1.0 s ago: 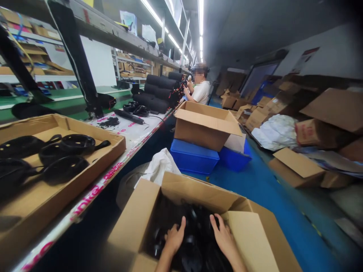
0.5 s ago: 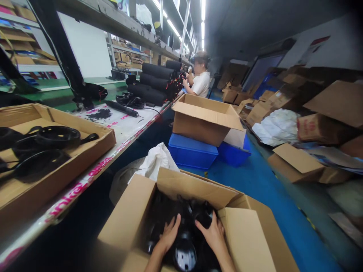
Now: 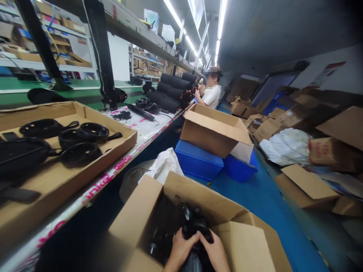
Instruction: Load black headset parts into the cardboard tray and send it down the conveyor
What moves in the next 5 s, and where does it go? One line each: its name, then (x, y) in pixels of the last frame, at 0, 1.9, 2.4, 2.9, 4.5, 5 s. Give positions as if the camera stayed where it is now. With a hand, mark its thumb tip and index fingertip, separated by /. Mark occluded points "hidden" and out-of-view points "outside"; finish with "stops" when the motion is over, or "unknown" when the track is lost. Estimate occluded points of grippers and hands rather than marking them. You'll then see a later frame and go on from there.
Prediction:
bunch of black headset parts: (196, 234) outside hidden hidden hidden hidden
bunch of black headset parts: hidden hidden hidden (183, 236) (199, 225) (134, 195)
right hand: (199, 229)/(200, 229) outside (192, 187)/(191, 185) (198, 226)/(204, 224) (202, 236)/(203, 230) unknown

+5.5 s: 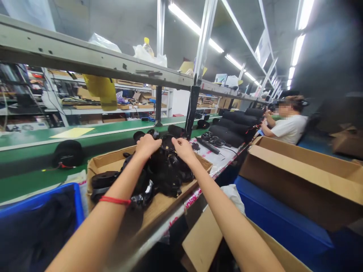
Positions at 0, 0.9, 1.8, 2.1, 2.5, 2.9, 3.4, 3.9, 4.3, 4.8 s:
bunch of black headset parts: hidden outside outside outside outside (260, 211) (145, 133) (144, 159) hidden hidden
right hand: (172, 137)/(173, 141) outside unknown

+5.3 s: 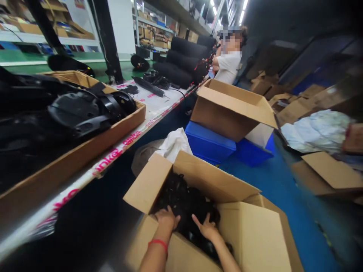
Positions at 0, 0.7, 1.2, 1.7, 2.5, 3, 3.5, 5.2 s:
bunch of black headset parts: (187, 218) (190, 219) (196, 214) hidden outside hidden hidden hidden
left hand: (179, 217)/(172, 209) (190, 210)/(186, 207) (195, 206)/(191, 200) unknown

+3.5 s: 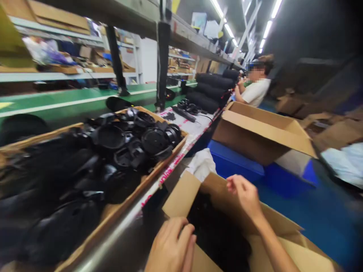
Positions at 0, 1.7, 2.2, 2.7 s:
bunch of black headset parts: hidden (210, 213) (233, 234) (153, 140)
left hand: (189, 239)/(195, 234) (206, 206)/(202, 204) unknown
right hand: (233, 177)/(228, 183) (214, 206)/(216, 206) (257, 233)/(246, 232) (231, 104)/(184, 105)

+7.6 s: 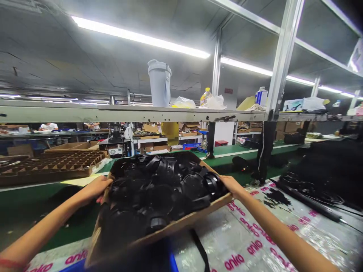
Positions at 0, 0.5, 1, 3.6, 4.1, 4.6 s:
shallow cardboard tray: (162, 204) (146, 193) (146, 192) (121, 196) stops
black fabric strap: (200, 249) hidden hidden (181, 236) hidden hidden
right hand: (211, 175)/(211, 178) (185, 176)/(186, 179) (180, 180)/(181, 179) (177, 236)/(183, 227) outside outside

